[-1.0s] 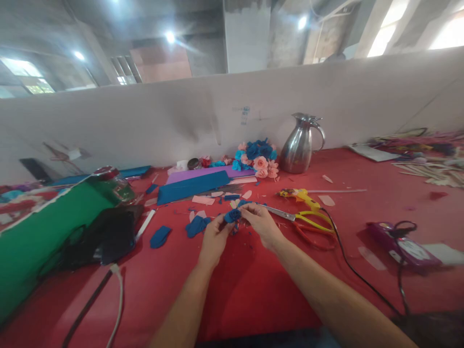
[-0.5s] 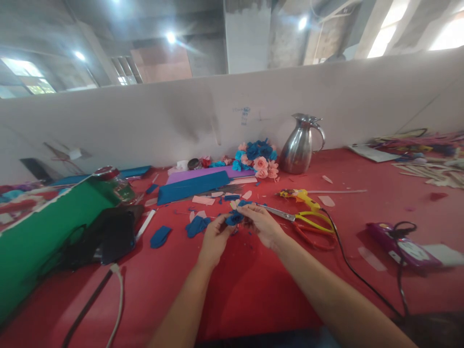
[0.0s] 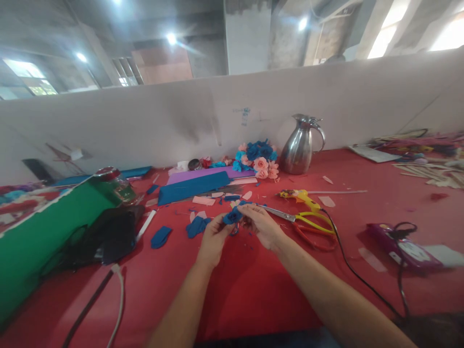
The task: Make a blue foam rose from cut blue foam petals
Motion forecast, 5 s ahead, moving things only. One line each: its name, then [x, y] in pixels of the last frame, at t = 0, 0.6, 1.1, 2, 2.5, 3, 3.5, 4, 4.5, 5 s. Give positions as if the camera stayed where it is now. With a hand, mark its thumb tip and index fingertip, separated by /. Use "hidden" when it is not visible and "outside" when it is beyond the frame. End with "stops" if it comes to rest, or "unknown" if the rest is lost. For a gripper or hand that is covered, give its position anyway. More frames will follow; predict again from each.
left hand: [235, 223]/[235, 219] [233, 221]/[231, 219] [232, 221]/[230, 215] [222, 215]/[223, 221] [217, 212]/[221, 222] [224, 218]/[222, 220] [225, 221]/[222, 220] [229, 225]/[229, 219] [231, 221]/[231, 216] [232, 221]/[231, 217]
right hand: [237, 207]/[240, 215] [237, 211]/[242, 218] [231, 220]/[231, 218] [226, 226]/[229, 226] [227, 227]/[229, 228] [226, 227]/[228, 228] [226, 230]/[228, 231] [228, 225]/[231, 227] [229, 222]/[232, 222] [233, 216]/[235, 219]

